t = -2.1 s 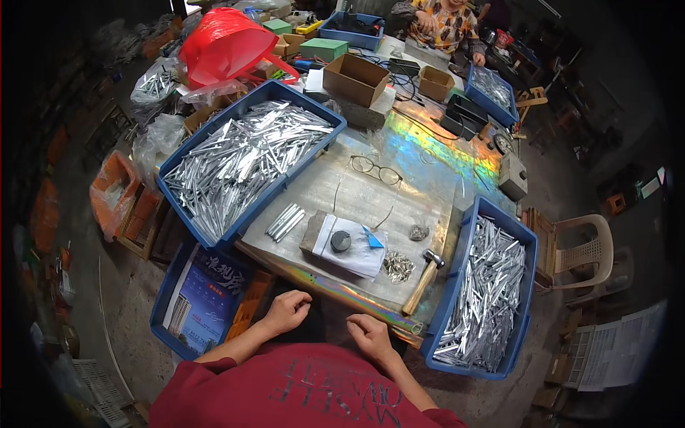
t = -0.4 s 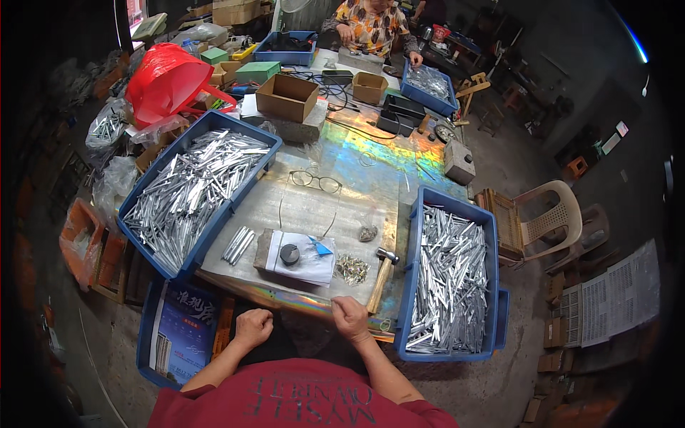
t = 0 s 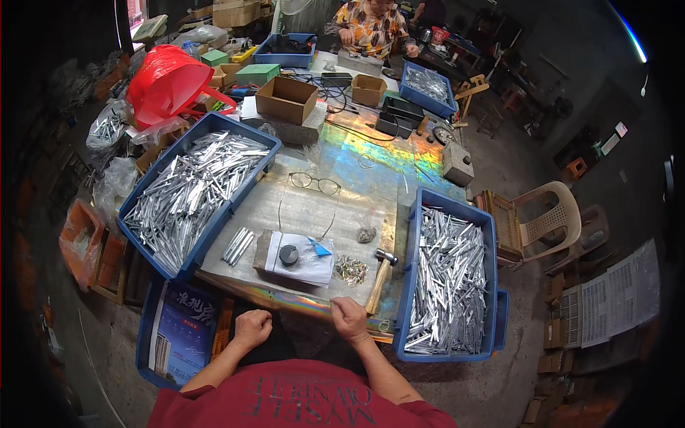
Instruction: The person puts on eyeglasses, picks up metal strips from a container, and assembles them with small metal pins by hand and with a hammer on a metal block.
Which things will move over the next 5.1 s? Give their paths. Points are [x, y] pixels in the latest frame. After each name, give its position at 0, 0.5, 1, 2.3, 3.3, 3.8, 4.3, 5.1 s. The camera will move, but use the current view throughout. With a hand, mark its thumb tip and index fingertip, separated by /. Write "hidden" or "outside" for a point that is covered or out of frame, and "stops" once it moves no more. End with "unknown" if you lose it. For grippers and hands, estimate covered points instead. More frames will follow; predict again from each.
thin-framed eyeglasses: [314, 184] [314, 184] [314, 184] [322, 166] [355, 321] [357, 362] [352, 392] [343, 421]
left hand: [270, 320]/[270, 318] [270, 319]/[270, 317] [267, 318]/[268, 317] [284, 178]/[292, 172] [301, 305]/[299, 287] [303, 347]/[300, 335] [275, 394]/[275, 375] outside

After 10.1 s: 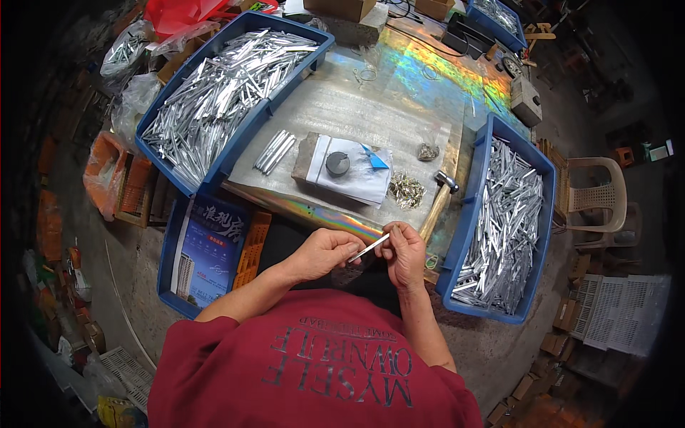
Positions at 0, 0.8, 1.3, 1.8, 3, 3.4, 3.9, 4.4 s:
silver metal strip: [369, 247] [357, 248] [354, 247] [352, 247] [374, 218] [373, 214] [373, 220] [370, 220]
left hand: [359, 246]/[367, 251] [350, 265]/[351, 264] [348, 267]/[348, 265] [347, 265]/[346, 264] [378, 235]/[379, 236] [379, 228]/[376, 235] [369, 235]/[367, 239] [367, 239]/[364, 242]
right hand: [395, 225]/[386, 227] [417, 214]/[420, 209] [408, 211]/[410, 212] [411, 206]/[414, 208] [396, 217]/[386, 220] [387, 220]/[380, 218] [378, 235]/[380, 234] [374, 238]/[378, 239]

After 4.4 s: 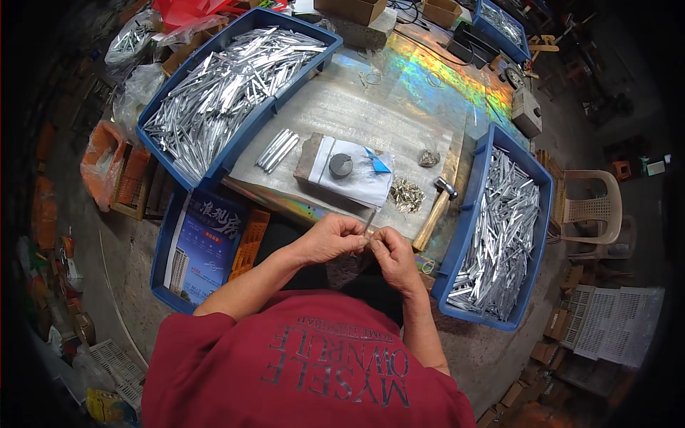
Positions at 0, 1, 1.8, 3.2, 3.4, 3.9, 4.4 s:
silver metal strip: [370, 223] [350, 208] [349, 210] [331, 147] [333, 148] [338, 152] [350, 158]
left hand: [367, 241]/[363, 244] [359, 212]/[362, 211] [359, 215]/[362, 214] [340, 157]/[342, 155] [343, 158]/[344, 155] [345, 161]/[344, 159] [350, 166]/[348, 159]
right hand: [373, 241]/[376, 242] [374, 231]/[371, 234] [375, 230]/[370, 234] [372, 230]/[368, 233] [373, 232]/[370, 235] [373, 233]/[370, 236] [385, 190]/[383, 186]

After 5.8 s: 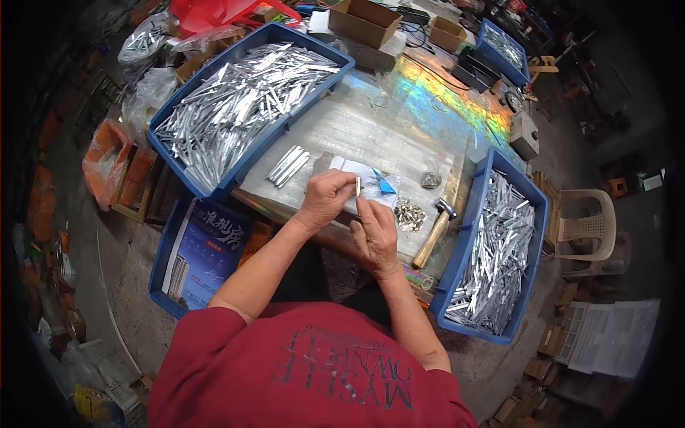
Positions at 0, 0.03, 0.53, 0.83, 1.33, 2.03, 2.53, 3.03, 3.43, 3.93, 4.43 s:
silver metal strip: [358, 189] [357, 192] [358, 194] [359, 194] [362, 201] [362, 198] [362, 197] [362, 194] [349, 187] [370, 240] [371, 249]
wooden-handled hammer: [433, 232] [433, 232] [436, 228] [440, 229] [391, 210] [446, 192] [435, 214] [435, 237] stops
left hand: [353, 184]/[356, 179] [353, 185]/[356, 179] [354, 186]/[356, 181] [358, 187]/[356, 183] [359, 187]/[357, 182] [357, 188]/[357, 184] [360, 188]/[358, 183] [359, 184]/[359, 179] [353, 182]/[352, 179] [369, 242]/[367, 236] [363, 245]/[359, 242]
right hand: [359, 219]/[366, 198] [362, 223]/[369, 201] [428, 237]/[447, 227] [430, 235]/[436, 229] [393, 235]/[402, 206] [438, 226]/[460, 186] [429, 234]/[442, 210] [436, 239]/[437, 230] [422, 254]/[441, 241] [369, 250]/[377, 235] [380, 243]/[381, 245]

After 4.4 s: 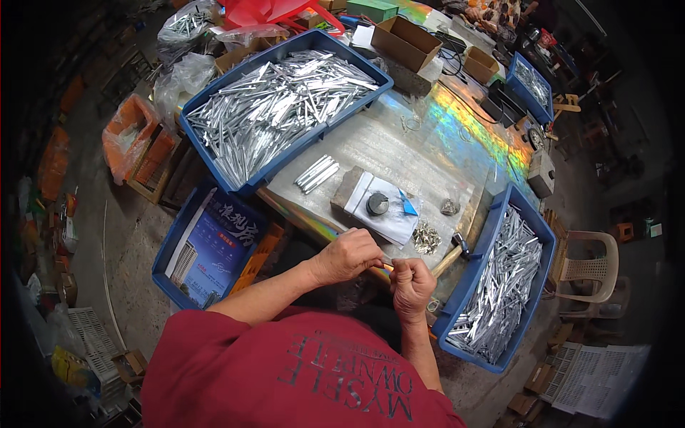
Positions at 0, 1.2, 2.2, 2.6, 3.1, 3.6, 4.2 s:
silver metal strip: hidden hidden [311, 147] [370, 224] [380, 246] [380, 242] [371, 244]
left hand: [380, 261]/[377, 257] [310, 169]/[305, 169] [312, 141]/[315, 136] [371, 227]/[374, 225] [377, 244]/[384, 244] [386, 256]/[390, 257] [379, 251]/[377, 256]
right hand: [398, 261]/[397, 262] [402, 262]/[395, 257] [395, 266]/[387, 262] [384, 263]/[375, 260] [387, 262]/[376, 269] [389, 263]/[378, 270] [420, 255]/[423, 256]

